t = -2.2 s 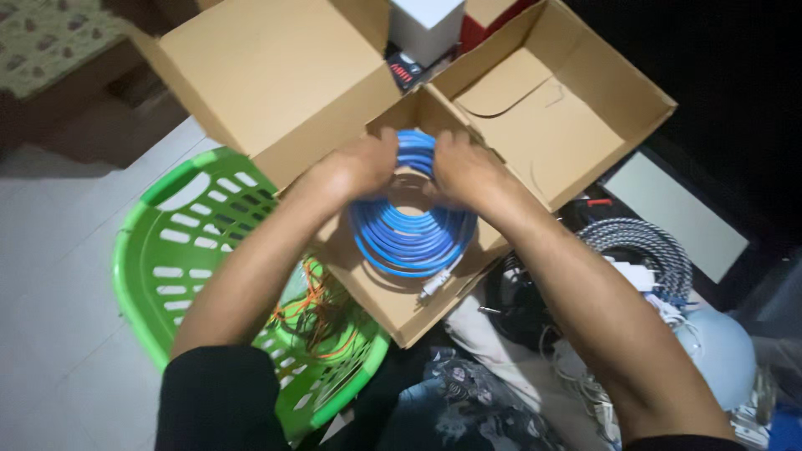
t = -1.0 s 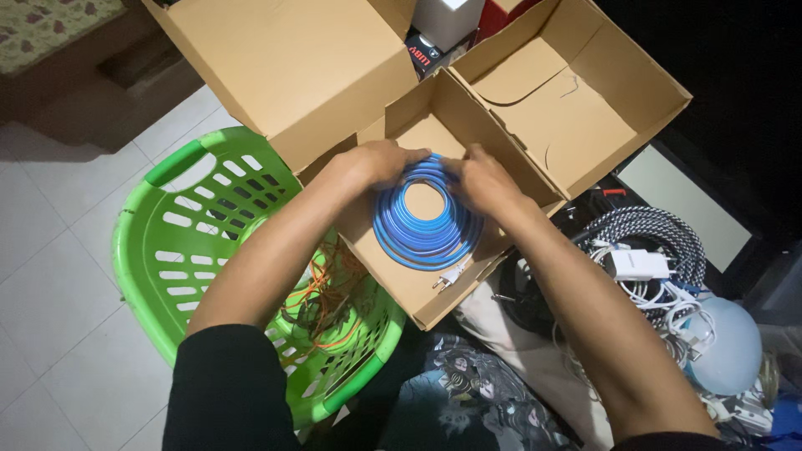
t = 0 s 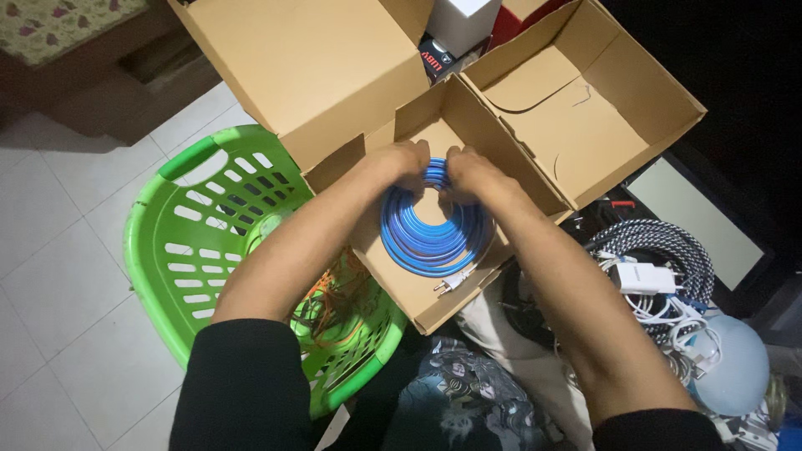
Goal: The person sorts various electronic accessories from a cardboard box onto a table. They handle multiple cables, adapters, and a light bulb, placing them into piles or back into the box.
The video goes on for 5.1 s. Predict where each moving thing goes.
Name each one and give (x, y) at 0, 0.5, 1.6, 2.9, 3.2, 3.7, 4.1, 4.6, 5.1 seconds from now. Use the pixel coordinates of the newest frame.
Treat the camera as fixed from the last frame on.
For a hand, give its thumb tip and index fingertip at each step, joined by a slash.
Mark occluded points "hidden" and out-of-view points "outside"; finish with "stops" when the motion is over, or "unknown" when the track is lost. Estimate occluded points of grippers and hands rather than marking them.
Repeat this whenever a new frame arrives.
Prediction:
left hand: (416, 202)/(415, 167) (420, 198)/(418, 165) (424, 179)/(431, 172) (402, 160)/(409, 151) (398, 158)/(405, 152) (394, 161)/(399, 154) (397, 169)/(394, 165) (400, 175)/(403, 167) (404, 157)/(412, 153)
right hand: (443, 200)/(452, 162) (450, 206)/(466, 163) (444, 182)/(453, 172) (452, 151)/(447, 145) (462, 160)/(454, 155) (453, 170)/(456, 162) (463, 164)/(458, 157) (450, 182)/(450, 173) (463, 163)/(465, 157)

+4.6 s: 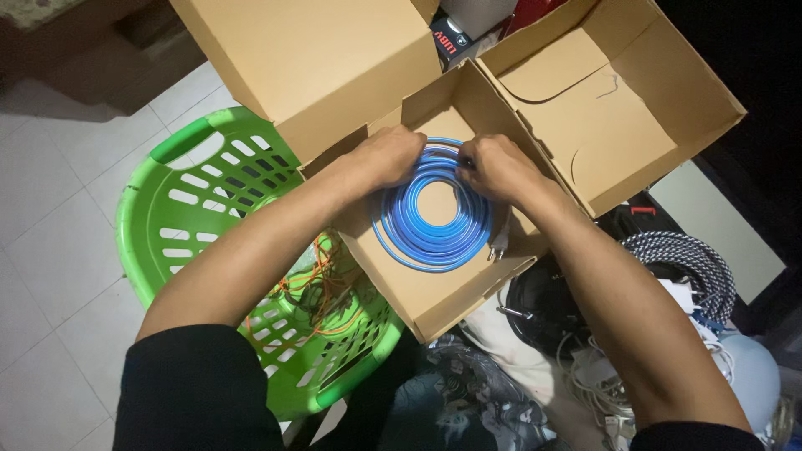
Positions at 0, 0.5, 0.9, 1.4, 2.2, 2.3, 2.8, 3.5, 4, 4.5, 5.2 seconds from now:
left hand: (408, 163)/(412, 154) (414, 144)/(421, 139) (413, 142)/(418, 145) (422, 139)/(428, 141) (417, 144)/(422, 145) (415, 148)/(418, 149) (412, 161)/(416, 155) (415, 151)/(421, 148) (411, 169)/(413, 163) (402, 164)/(424, 159) (420, 169)/(427, 159)
right hand: (461, 174)/(462, 164) (476, 153)/(478, 146) (465, 154)/(466, 149) (474, 152)/(464, 149) (477, 154)/(474, 150) (477, 157)/(478, 159) (473, 169)/(478, 170) (475, 163)/(473, 160) (467, 176)/(468, 168) (461, 173)/(459, 162) (468, 172)/(470, 164)

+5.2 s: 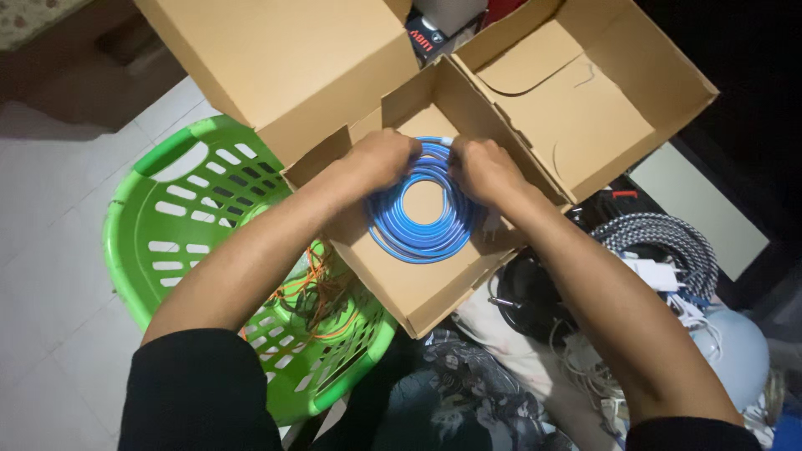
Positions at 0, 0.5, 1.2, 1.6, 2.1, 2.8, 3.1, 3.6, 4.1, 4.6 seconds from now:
coiled blue LED rope light: (421, 203) (429, 201) (460, 230) (486, 273) stops
short white USB cable: hidden hidden (692, 337) (692, 337) (693, 342) (695, 350) (721, 386) (679, 364) (672, 402) (671, 396)
left hand: (405, 169)/(411, 159) (413, 166)/(439, 144) (531, 218)/(519, 215) (733, 373)/(719, 360) outside (722, 392)/(730, 376) (734, 423)/(745, 401) (714, 386)/(713, 393) (713, 421)/(715, 425) (709, 417)/(711, 412)
right hand: (452, 168)/(453, 160) (501, 221)/(502, 180) outside outside outside (746, 395)/(753, 389) (782, 437)/(795, 434) outside/(725, 430) outside/(716, 444) outside/(708, 440)

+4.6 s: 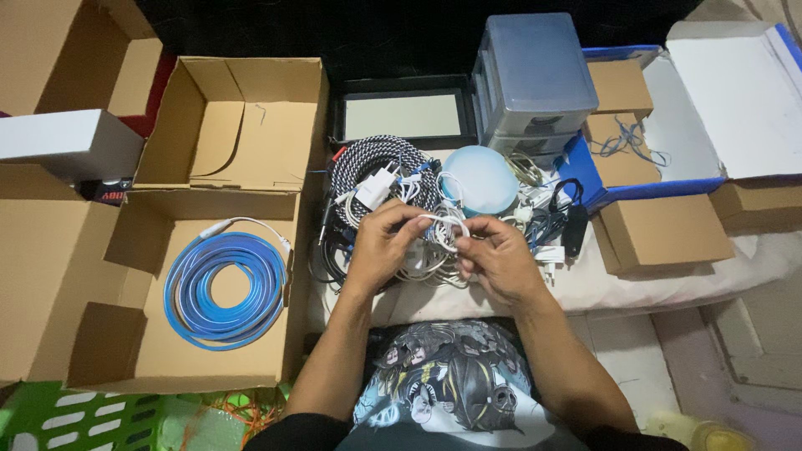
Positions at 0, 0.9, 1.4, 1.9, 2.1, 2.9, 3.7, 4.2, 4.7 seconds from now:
left hand: (426, 221)/(428, 217) (438, 235)/(439, 225) (443, 239)/(444, 229) (434, 236)/(438, 228) (438, 245)/(443, 229) (439, 234)/(439, 226) (415, 234)/(411, 226) (375, 217)/(371, 205) (361, 198)/(376, 204)
right hand: (459, 239)/(455, 230) (462, 240)/(458, 225) (457, 246)/(454, 237) (457, 242)/(455, 232) (456, 241)/(455, 233) (459, 242)/(463, 238) (510, 221)/(514, 217) (533, 234)/(535, 224) (544, 209)/(535, 200)

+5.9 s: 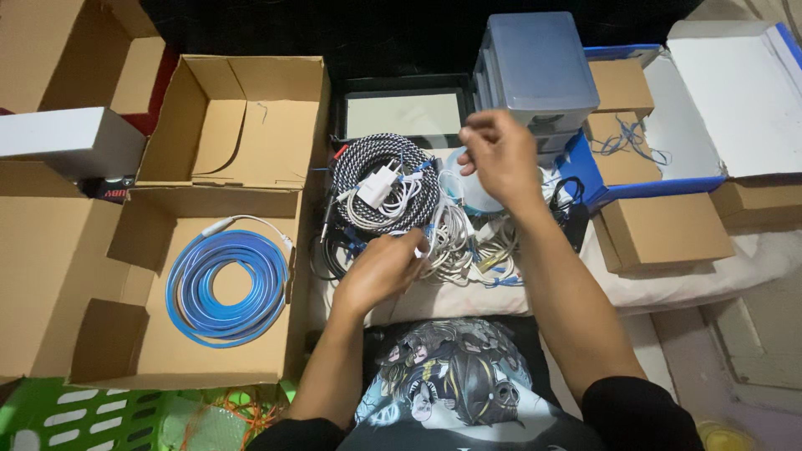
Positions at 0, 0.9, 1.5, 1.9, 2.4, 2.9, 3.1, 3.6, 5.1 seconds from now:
short white USB cable: hidden (450, 203) (441, 227) (456, 222) (447, 215) (442, 206) (455, 206) (431, 193) hidden
white USB wall charger: (377, 187) (377, 187) (377, 187) (377, 187) (377, 187) (377, 187) (377, 187) (377, 187) (381, 165)
left hand: (427, 262)/(419, 253) (439, 214)/(427, 190) (427, 213)/(433, 214) (431, 225)/(437, 199) (412, 210)/(368, 164) (394, 201)/(376, 198) (415, 211)/(407, 213) (419, 234)/(415, 231) (357, 200)/(346, 182)
right hand: (463, 132)/(469, 120) (465, 198)/(467, 192) (455, 228)/(450, 216) (489, 205)/(485, 193) (501, 213)/(504, 208) (501, 214)/(505, 210) (514, 187)/(522, 181) (441, 150)/(452, 122) (394, 173)/(383, 150)

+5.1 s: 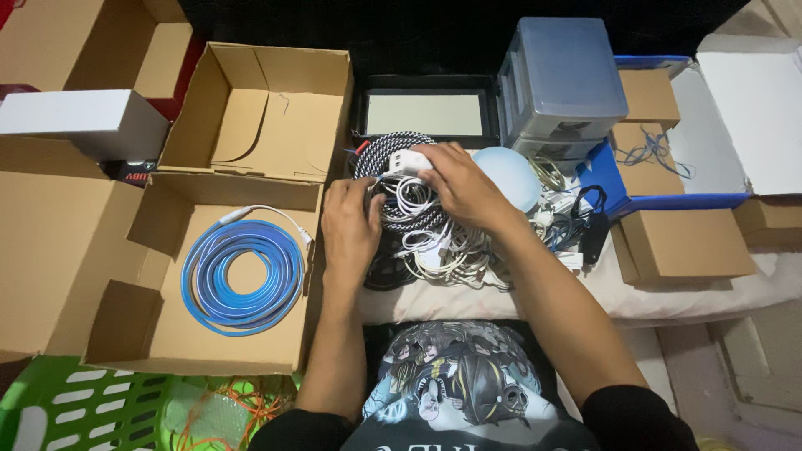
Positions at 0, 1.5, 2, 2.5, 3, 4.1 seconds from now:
white USB wall charger: (409, 163) (472, 83) (379, 67) (354, 78) (252, 84) (263, 133)
left hand: (381, 197)/(371, 178) (385, 143)/(390, 129) (365, 128)/(366, 116) (362, 131)/(358, 114) (346, 152)/(330, 134) (346, 157)/(333, 140)
right hand: (420, 172)/(411, 148) (468, 114)/(480, 75) (384, 92)/(388, 71) (353, 96)/(357, 76) (263, 111)/(254, 81) (306, 102)/(292, 89)

